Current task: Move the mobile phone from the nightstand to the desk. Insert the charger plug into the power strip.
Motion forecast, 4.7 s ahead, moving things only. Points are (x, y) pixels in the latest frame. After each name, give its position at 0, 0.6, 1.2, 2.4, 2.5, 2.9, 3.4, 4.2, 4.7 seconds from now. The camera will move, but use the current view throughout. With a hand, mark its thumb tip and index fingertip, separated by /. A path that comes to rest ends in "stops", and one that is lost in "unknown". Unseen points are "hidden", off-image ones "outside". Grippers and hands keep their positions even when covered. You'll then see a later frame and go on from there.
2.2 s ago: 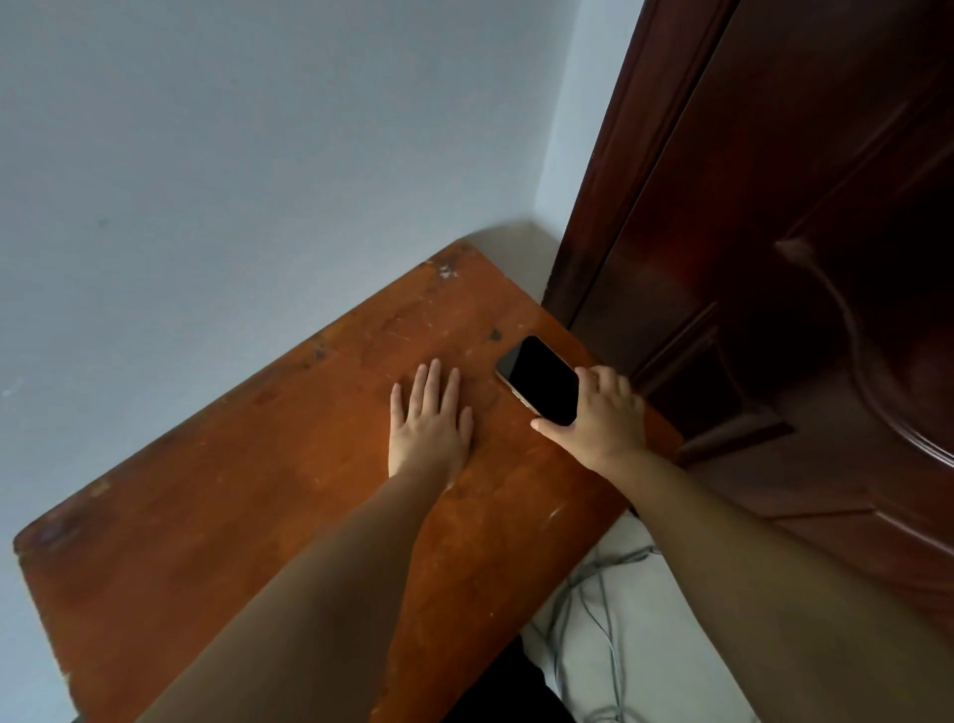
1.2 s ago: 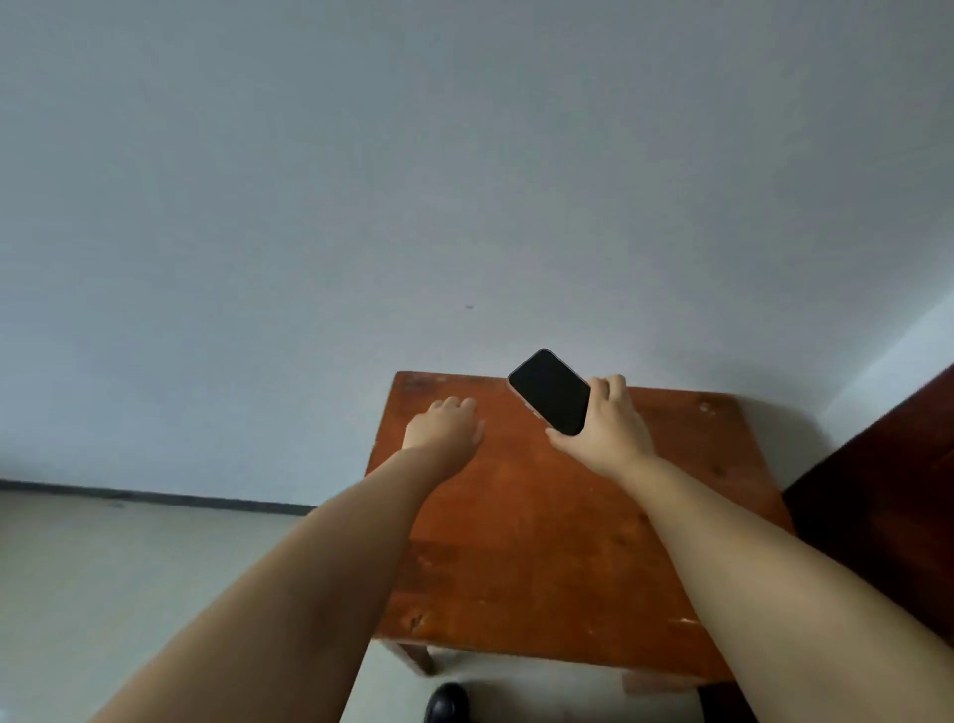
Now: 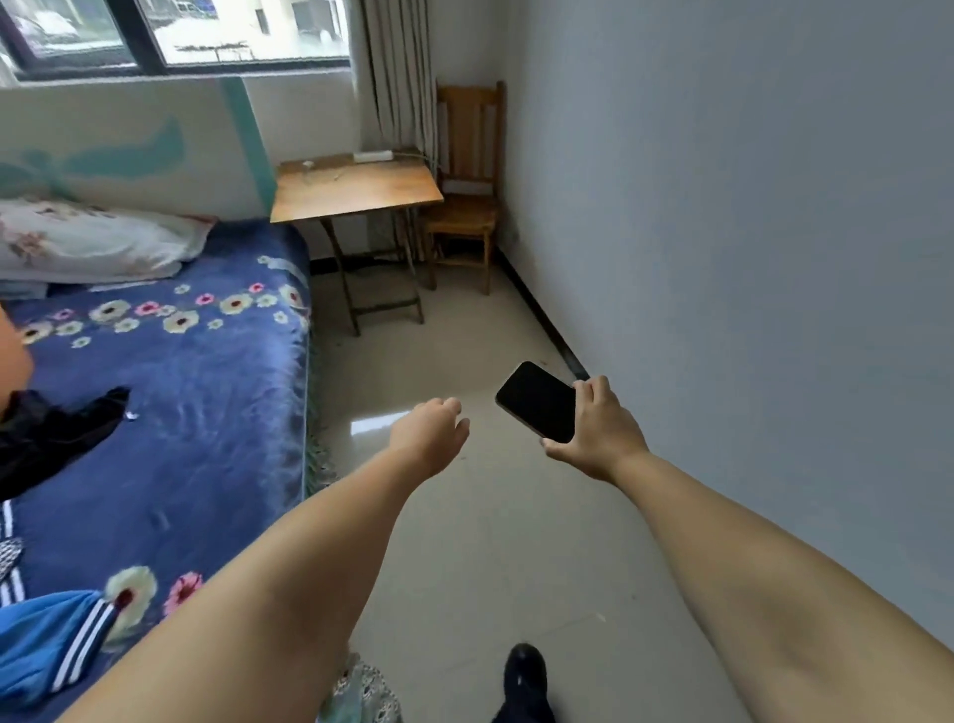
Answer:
black smartphone: (540, 401) (434, 236) (396, 160) (385, 152) (388, 160) (393, 175) stops
white charger plug: (309, 164) (309, 164) (309, 164) (309, 164) (309, 164) (309, 164) (309, 164) (311, 167) (357, 142)
white charging cable: hidden (330, 175) (330, 175) (330, 175) (330, 175) (330, 175) (330, 175) (330, 182) (352, 173)
left hand: (463, 415)/(452, 413) (382, 258)/(372, 267) (355, 172)/(349, 181) (355, 160)/(353, 162) (361, 167)/(360, 167) (365, 180)/(362, 180) (357, 175)/(354, 172) (330, 181)/(328, 184) (344, 171)/(343, 175)
right hand: (540, 440)/(577, 399) (441, 265)/(457, 243) (401, 182)/(414, 169) (382, 158)/(396, 156) (385, 164)/(400, 162) (389, 177)/(402, 173) (382, 162)/(391, 163) (313, 172)/(309, 169) (358, 146)/(362, 144)

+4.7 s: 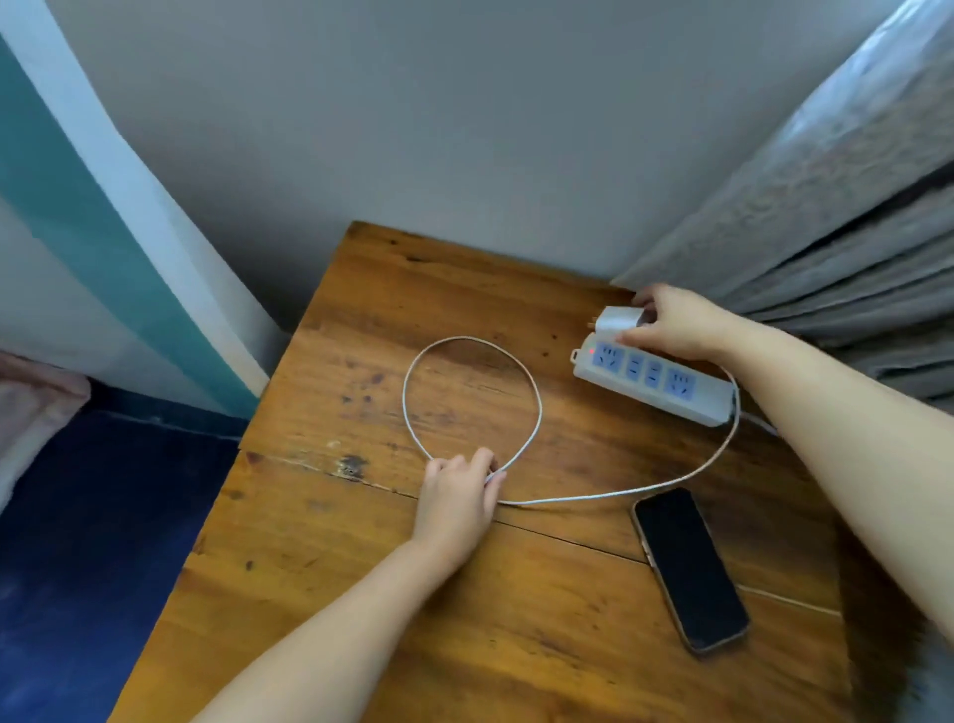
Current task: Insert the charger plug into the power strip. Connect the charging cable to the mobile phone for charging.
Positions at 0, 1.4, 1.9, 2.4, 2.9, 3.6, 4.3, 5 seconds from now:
black smartphone: (690, 569) (690, 569) (690, 569) (690, 569) (669, 562) (485, 459) (485, 462) (469, 494)
white charger plug: (619, 321) hidden (668, 361) stops
white charging cable: (529, 440) (537, 453) (647, 444) (688, 464) (702, 444) (636, 465) (634, 481) (605, 495)
left hand: (500, 469)/(489, 469) (509, 468)/(505, 470) (606, 527)/(603, 522) (640, 615)/(644, 584) (659, 558)/(657, 541) (466, 463)/(471, 442) (469, 462)/(474, 444) (409, 466)/(458, 455)
right hand: (612, 336)/(631, 301) (669, 372)/(663, 367) (612, 536)/(587, 515) (732, 567)/(730, 579) (711, 557)/(699, 571) (543, 548)/(517, 550) (529, 550)/(508, 581) (516, 503)/(487, 517)

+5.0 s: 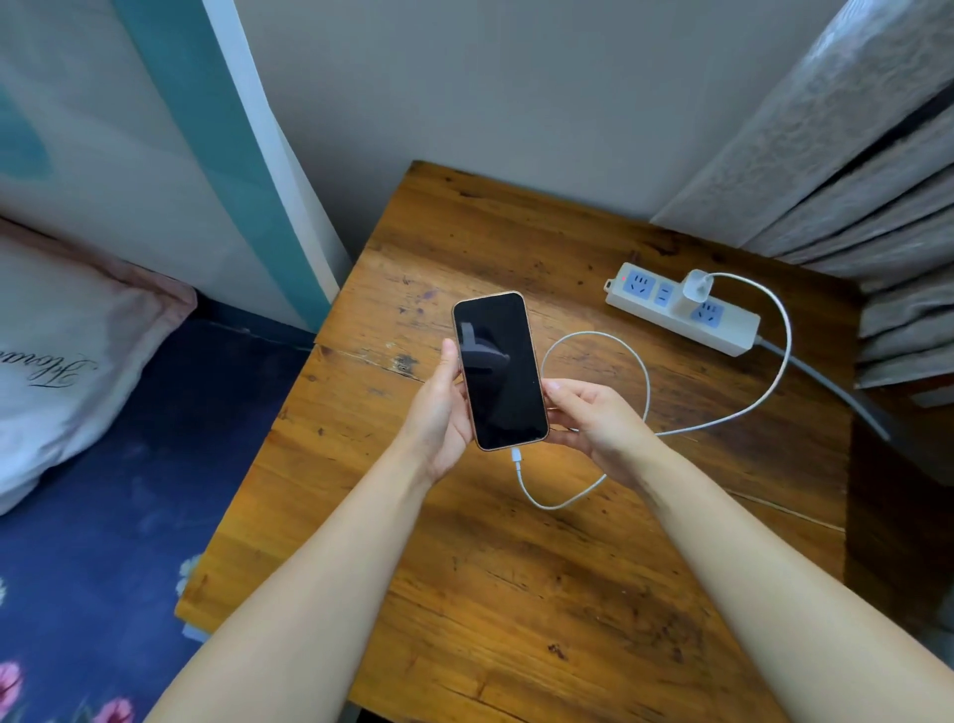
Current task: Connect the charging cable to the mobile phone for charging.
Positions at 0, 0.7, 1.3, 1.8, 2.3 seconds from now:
black smartphone: (501, 370) (470, 378) (435, 369) (397, 363) (403, 365)
left hand: (453, 343)/(494, 345) (428, 359)/(466, 355) (388, 349)/(417, 352) (335, 332)/(366, 353) (343, 329)/(375, 350)
right hand: (540, 383)/(515, 392) (513, 393)/(493, 390) (473, 380)/(454, 373) (435, 366)/(425, 365) (447, 366)/(430, 363)

